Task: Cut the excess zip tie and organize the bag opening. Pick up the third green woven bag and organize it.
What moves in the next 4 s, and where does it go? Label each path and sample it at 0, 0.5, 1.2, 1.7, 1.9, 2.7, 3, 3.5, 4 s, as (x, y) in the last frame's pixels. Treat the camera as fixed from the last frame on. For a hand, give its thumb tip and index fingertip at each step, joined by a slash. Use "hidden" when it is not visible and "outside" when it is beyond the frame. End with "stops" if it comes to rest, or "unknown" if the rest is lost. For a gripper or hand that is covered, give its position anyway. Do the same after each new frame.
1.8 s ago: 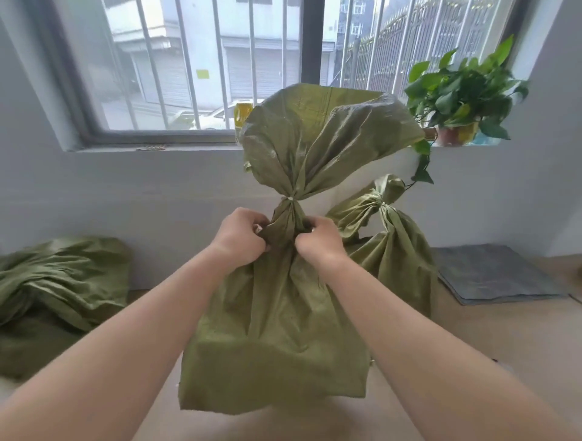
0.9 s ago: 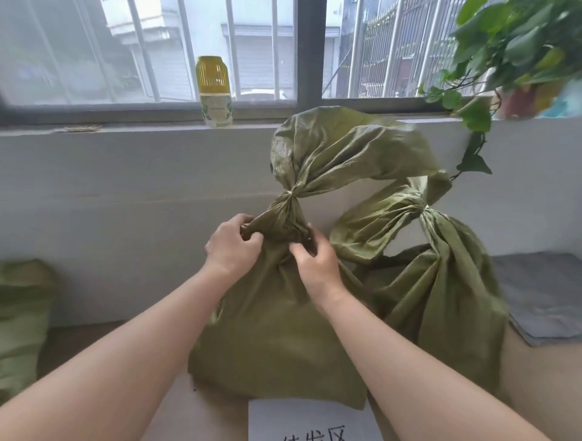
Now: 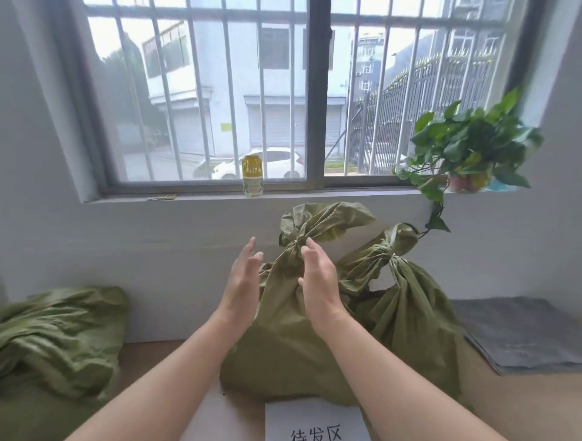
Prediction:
green woven bag: (56, 355) (56, 355) (56, 355) (56, 355) (56, 355) (56, 355) (56, 355) (64, 370) (51, 360)
left hand: (262, 253)/(259, 234) (162, 252)/(171, 212) unknown
right hand: (303, 246)/(306, 234) (288, 236)/(292, 201) unknown

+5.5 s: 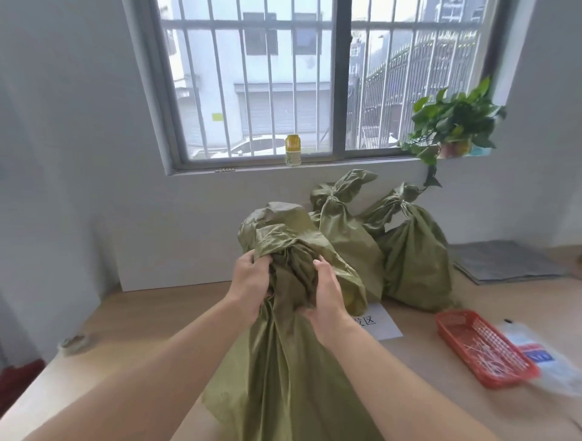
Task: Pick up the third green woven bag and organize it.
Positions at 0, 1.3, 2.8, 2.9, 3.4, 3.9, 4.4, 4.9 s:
green woven bag: (286, 341) (391, 335) (358, 278) (358, 276) (361, 282) (362, 288) (363, 298) (361, 296)
left hand: (268, 254)/(279, 261) (410, 305)/(374, 299) (313, 218)/(291, 215) (316, 217)/(296, 214) (333, 206)/(319, 208) (394, 206)/(339, 209) (374, 211)/(379, 209) (377, 214)/(379, 211)
right hand: (313, 262)/(309, 258) (472, 255)/(472, 215) (550, 176)/(520, 178) (556, 173)/(525, 174) (521, 189)/(501, 198) (471, 197)/(455, 204) (455, 203)/(434, 207) (431, 217)/(427, 206)

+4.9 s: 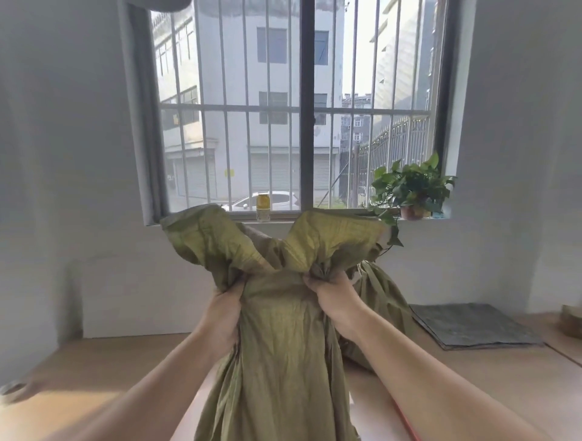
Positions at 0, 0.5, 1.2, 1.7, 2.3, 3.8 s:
green woven bag: (280, 350) (284, 350) (299, 363) (292, 345) (286, 359) outside
left hand: (246, 268)/(255, 265) (271, 267)/(271, 262) (281, 274)/(297, 284) (311, 275)/(316, 286) (301, 336)/(301, 297) (306, 392)/(300, 415)
right hand: (303, 273)/(301, 263) (302, 260)/(297, 254) (288, 285)/(275, 285) (267, 321)/(263, 299) (269, 286)/(273, 291) (280, 314)/(296, 320)

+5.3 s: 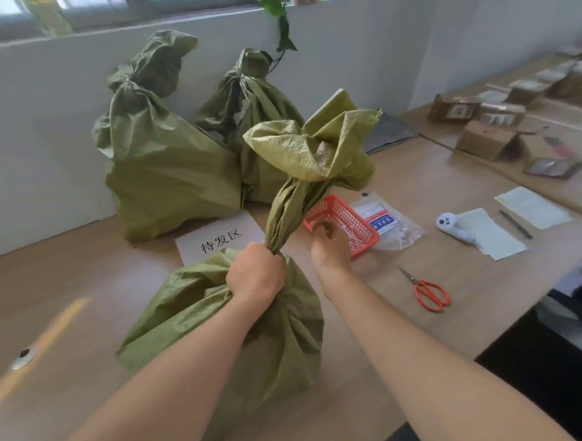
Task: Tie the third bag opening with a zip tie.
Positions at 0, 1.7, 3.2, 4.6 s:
green woven bag: (241, 314) (353, 278) (160, 342) (132, 361)
white zip tie: hidden (404, 248) (116, 227) (63, 302)
left hand: (270, 254)/(269, 262) (376, 246)/(373, 249) (121, 255)/(121, 270) (51, 291)/(88, 286)
right hand: (319, 227)/(309, 229) (407, 252)/(407, 254) (132, 230)/(126, 232) (107, 271)/(76, 265)

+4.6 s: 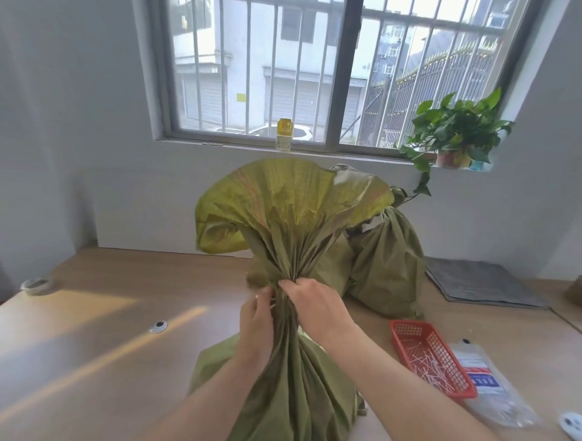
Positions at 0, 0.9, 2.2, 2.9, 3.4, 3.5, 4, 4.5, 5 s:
white zip tie: (271, 302) (287, 298) (292, 296) (293, 291) (296, 295) (296, 296) (298, 297) (297, 297) (292, 292)
left hand: (267, 292)/(286, 300) (298, 298)/(301, 287) (289, 301)/(292, 296) (287, 298)/(290, 296) (285, 298)/(294, 296) (286, 298)/(295, 296) (291, 296)/(299, 297) (300, 290)/(299, 296) (289, 284)/(284, 292)
right hand: (300, 296)/(285, 285) (306, 293)/(298, 274) (301, 310)/(296, 298) (300, 295)/(301, 292) (302, 296)/(302, 295) (301, 297)/(302, 296) (302, 295)/(301, 294) (301, 298)/(301, 297) (300, 294)/(300, 292)

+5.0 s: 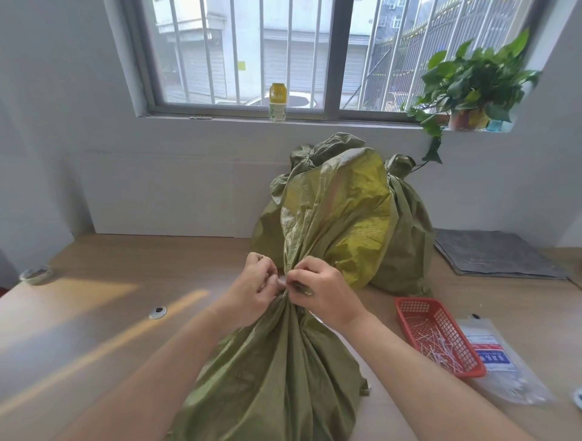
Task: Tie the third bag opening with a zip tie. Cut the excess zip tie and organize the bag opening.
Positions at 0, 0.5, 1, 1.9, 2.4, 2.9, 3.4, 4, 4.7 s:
green woven bag: (284, 350) (280, 352) (281, 353) (271, 370) (272, 377) stops
white zip tie: (282, 281) (281, 285) (282, 287) (276, 311) (279, 311) (279, 311) (279, 311) hidden hidden
left hand: (276, 274)/(271, 284) (283, 271)/(272, 291) (278, 280)/(272, 299) (271, 307)/(260, 315) (281, 275)/(284, 273) (423, 368)/(422, 345) (543, 414)/(531, 389) outside/(552, 439) outside
right hand: (288, 284)/(289, 282) (288, 284)/(293, 284) (291, 284)/(292, 281) (284, 283)/(279, 280) (332, 278)/(316, 276) (475, 352)/(439, 351) outside/(561, 415) outside outside

